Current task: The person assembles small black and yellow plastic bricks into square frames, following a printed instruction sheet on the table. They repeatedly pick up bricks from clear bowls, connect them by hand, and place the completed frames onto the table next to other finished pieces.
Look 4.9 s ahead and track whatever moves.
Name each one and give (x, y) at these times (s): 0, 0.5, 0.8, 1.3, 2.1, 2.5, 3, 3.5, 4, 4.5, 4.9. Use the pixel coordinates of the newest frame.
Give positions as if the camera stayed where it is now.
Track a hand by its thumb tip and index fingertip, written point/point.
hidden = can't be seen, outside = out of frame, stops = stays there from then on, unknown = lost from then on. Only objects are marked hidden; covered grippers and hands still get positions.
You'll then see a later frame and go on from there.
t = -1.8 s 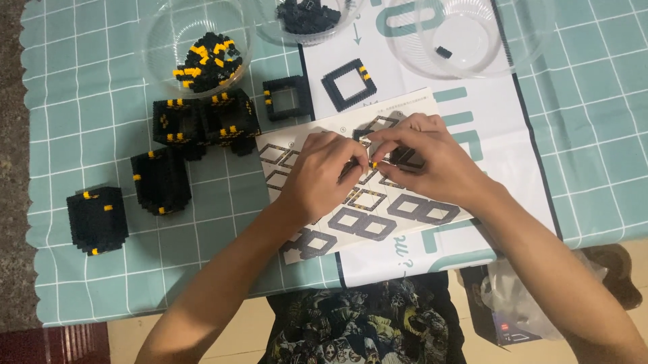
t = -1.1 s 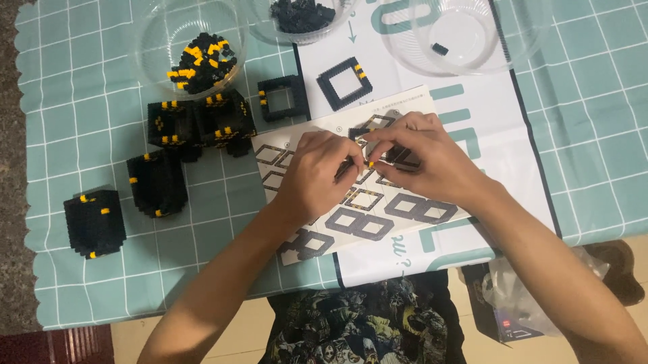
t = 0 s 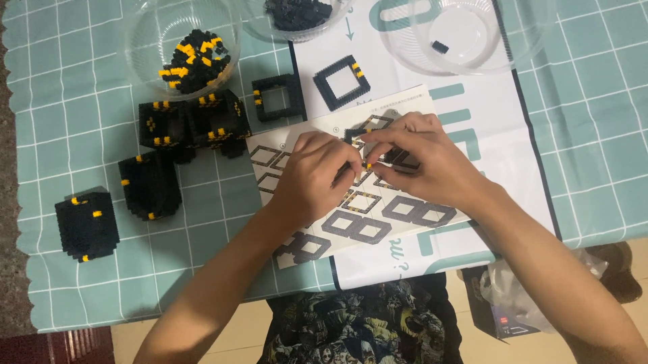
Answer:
partly built black and yellow brick frame: (367, 148) (366, 148) (366, 148) (366, 148) (364, 146) (364, 147) (360, 148) (351, 148) (350, 151) stops
left hand: (352, 160)/(356, 170) (351, 161)/(355, 171) (353, 162)/(355, 174) (353, 161)/(352, 176) (356, 160)/(356, 175) (354, 161)/(355, 169) (352, 166)/(354, 170) (341, 164)/(344, 167) (353, 171)/(352, 166) (353, 171)/(352, 163) (314, 195)/(281, 149)

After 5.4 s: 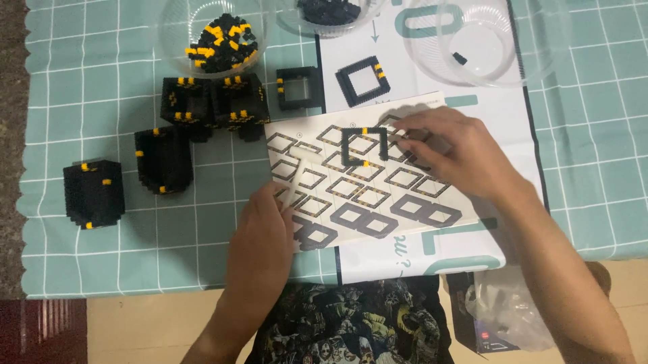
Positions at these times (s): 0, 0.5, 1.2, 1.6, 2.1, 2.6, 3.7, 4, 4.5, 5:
small white plastic hammer: (297, 177) (343, 170) (347, 174) (346, 171) (337, 172) (321, 156) (358, 152) (335, 178) (339, 175) (316, 138)
left hand: (290, 212)/(280, 191) (309, 203)/(327, 172) (313, 204)/(332, 177) (311, 203)/(329, 174) (301, 205)/(323, 175) (288, 192)/(307, 159) (325, 177)/(344, 153) (304, 208)/(326, 180) (305, 207)/(326, 178) (287, 177)/(305, 144)
right hand: (404, 149)/(395, 126) (373, 172)/(368, 134) (377, 172)/(372, 132) (377, 173)/(370, 133) (376, 172)/(371, 131) (376, 172)/(370, 128) (388, 174)/(385, 100) (381, 169)/(380, 107) (382, 167)/(377, 113) (384, 167)/(377, 114)

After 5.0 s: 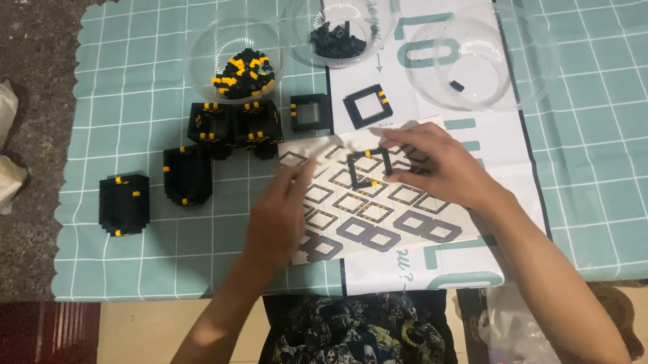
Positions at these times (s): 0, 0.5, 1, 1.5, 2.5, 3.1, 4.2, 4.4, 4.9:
small white plastic hammer: (325, 155) (327, 157) (331, 163) (324, 174) (324, 174) hidden hidden hidden hidden
left hand: (297, 189)/(314, 159) (298, 197)/(311, 166) (326, 182)/(328, 163) (209, 73)/(204, 61) (221, 68)/(226, 71) (370, 182)/(373, 164) (364, 177)/(367, 172) (364, 178)/(367, 173) (359, 176)/(362, 173)
right hand: (387, 181)/(380, 133) (389, 182)/(380, 134) (388, 184)/(377, 144) (315, 93)/(310, 80) (250, 48)/(255, 45) (390, 153)/(384, 145) (380, 178)/(370, 161) (379, 179)/(373, 166) (380, 184)/(374, 172)

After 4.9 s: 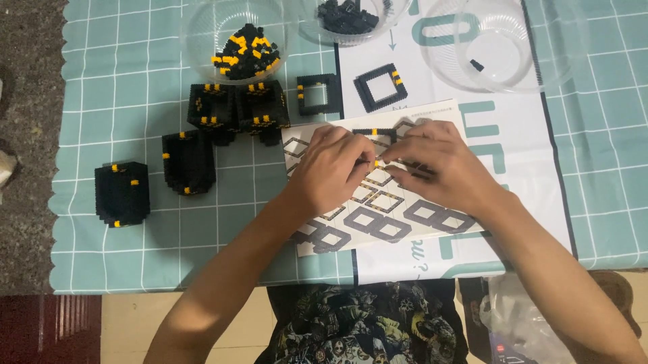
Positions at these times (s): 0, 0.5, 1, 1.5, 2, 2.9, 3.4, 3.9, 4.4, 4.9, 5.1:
left hand: (367, 163)/(370, 160) (367, 162)/(368, 160) (367, 162)/(368, 159) (366, 162)/(368, 161) (366, 161)/(368, 161) (370, 166)/(371, 163) (369, 167)/(372, 164) (369, 164)/(372, 164) (375, 164)/(379, 158) (377, 168)/(383, 166) (379, 167)/(384, 172)
right hand: (390, 172)/(384, 159) (389, 168)/(384, 166) (396, 179)/(394, 167) (382, 179)/(377, 166) (389, 180)/(389, 176) (390, 174)/(386, 164) (391, 172)/(386, 157) (391, 171)/(388, 153) (391, 171)/(387, 154) (392, 170)/(387, 149) (392, 170)/(387, 149)

